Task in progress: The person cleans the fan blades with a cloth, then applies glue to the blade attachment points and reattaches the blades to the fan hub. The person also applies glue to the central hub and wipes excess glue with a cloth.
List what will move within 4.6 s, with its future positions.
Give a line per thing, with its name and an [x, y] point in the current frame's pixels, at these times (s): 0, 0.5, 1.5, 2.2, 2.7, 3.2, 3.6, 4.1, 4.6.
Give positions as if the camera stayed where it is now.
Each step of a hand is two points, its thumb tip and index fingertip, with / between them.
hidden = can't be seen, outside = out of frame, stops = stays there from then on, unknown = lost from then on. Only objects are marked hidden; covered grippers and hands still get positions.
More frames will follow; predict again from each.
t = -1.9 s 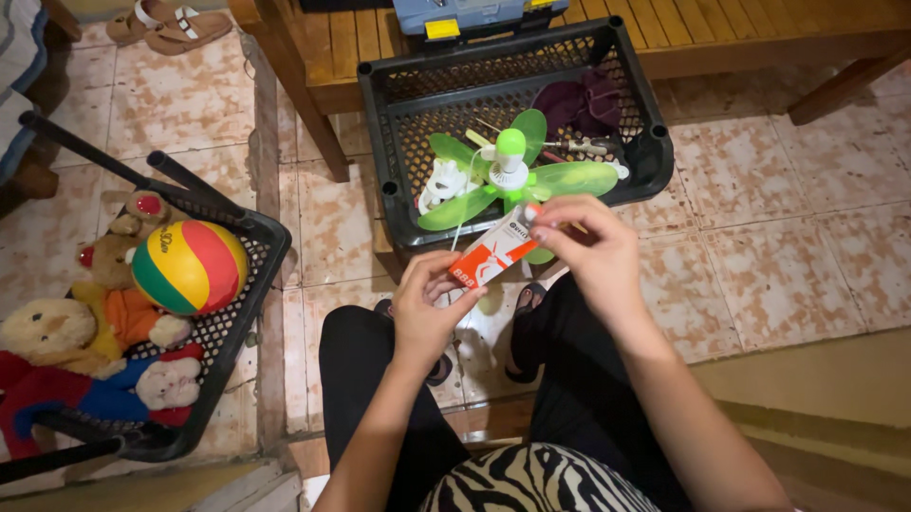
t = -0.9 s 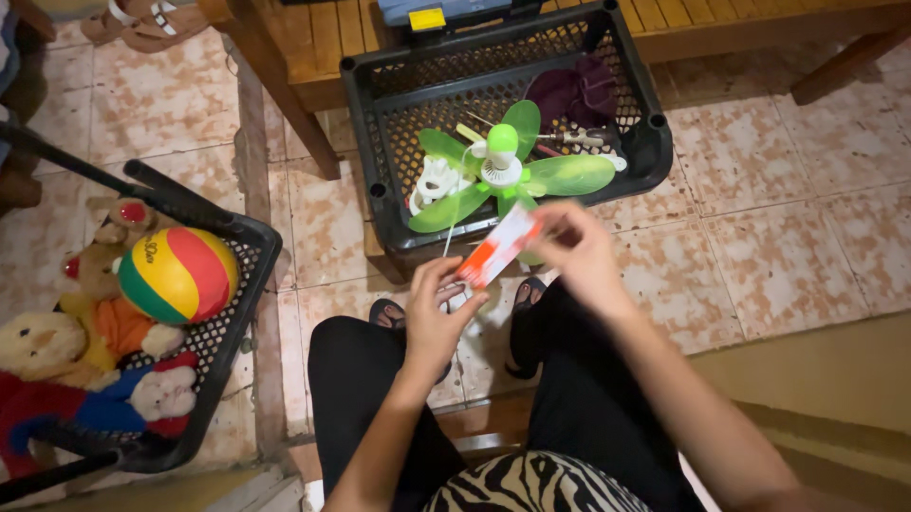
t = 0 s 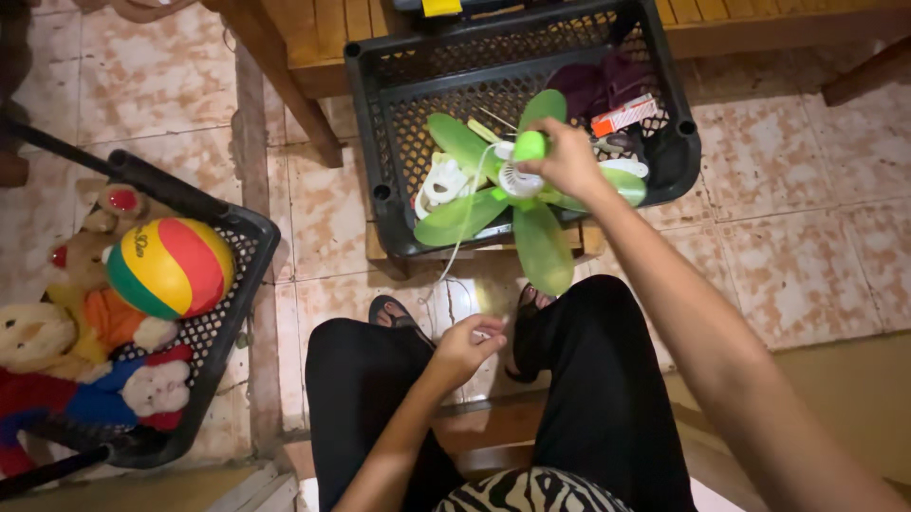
green five-blade fan: [522, 175] [519, 250] [467, 354] [465, 351] [468, 353] [468, 351] [462, 345] [457, 346] [456, 351]
left hand: [503, 338]/[500, 322] [480, 264]/[501, 235] [455, 320]/[484, 297] [453, 321]/[482, 298] [456, 323]/[481, 298] [458, 320]/[490, 299] [451, 313]/[480, 292] [447, 317]/[480, 295] [449, 319]/[487, 303]
right hand: [519, 169]/[530, 129] [513, 216]/[529, 142] [572, 387]/[529, 345] [566, 387]/[537, 343] [567, 387]/[535, 338] [564, 374]/[577, 349] [584, 361]/[593, 348] [588, 377]/[602, 363] [599, 430]/[601, 411]

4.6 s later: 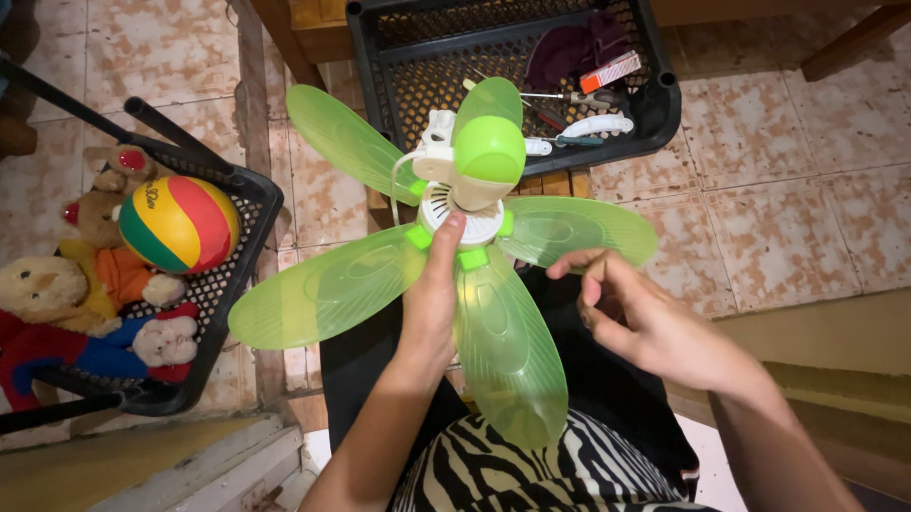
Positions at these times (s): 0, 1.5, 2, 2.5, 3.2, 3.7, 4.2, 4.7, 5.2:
green five-blade fan: [464, 212] [407, 213] [383, 200] [381, 185] [421, 211] [416, 209] [437, 219] [446, 219] [442, 195]
dark purple cloth: [575, 51] [591, 59] hidden hidden [525, 254] [631, 269] [673, 256] [738, 221] [547, 217]
left hand: [454, 217]/[488, 212] [395, 216]/[405, 214] [374, 202]/[395, 197] [365, 195]/[394, 183] [406, 223]/[434, 205] [398, 218]/[430, 202] [416, 232]/[460, 217] [423, 222]/[465, 222] [421, 201]/[460, 190]
right hand: [590, 324]/[592, 302] [640, 64]/[640, 44] unknown

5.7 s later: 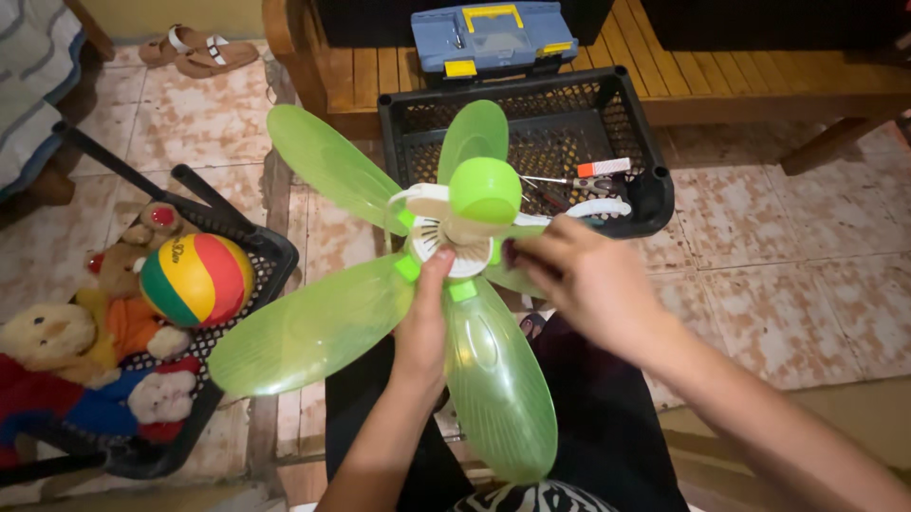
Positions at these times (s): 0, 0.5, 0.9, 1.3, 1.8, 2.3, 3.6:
green five-blade fan: [454, 242] [435, 240] [442, 242] [445, 250] [461, 247] [463, 249] [470, 245]
dark purple cloth: [534, 267] [563, 323] [604, 315] [594, 315] stops
left hand: [438, 255]/[458, 238] [424, 254]/[441, 233] [427, 253]/[450, 236] [431, 259]/[447, 241] [452, 262]/[467, 242] [450, 262]/[465, 245] [454, 253]/[480, 244]
right hand: [530, 263]/[526, 243] [537, 287]/[544, 274] [534, 261]/[526, 226] [494, 266]/[522, 238] [511, 263]/[500, 250] stops

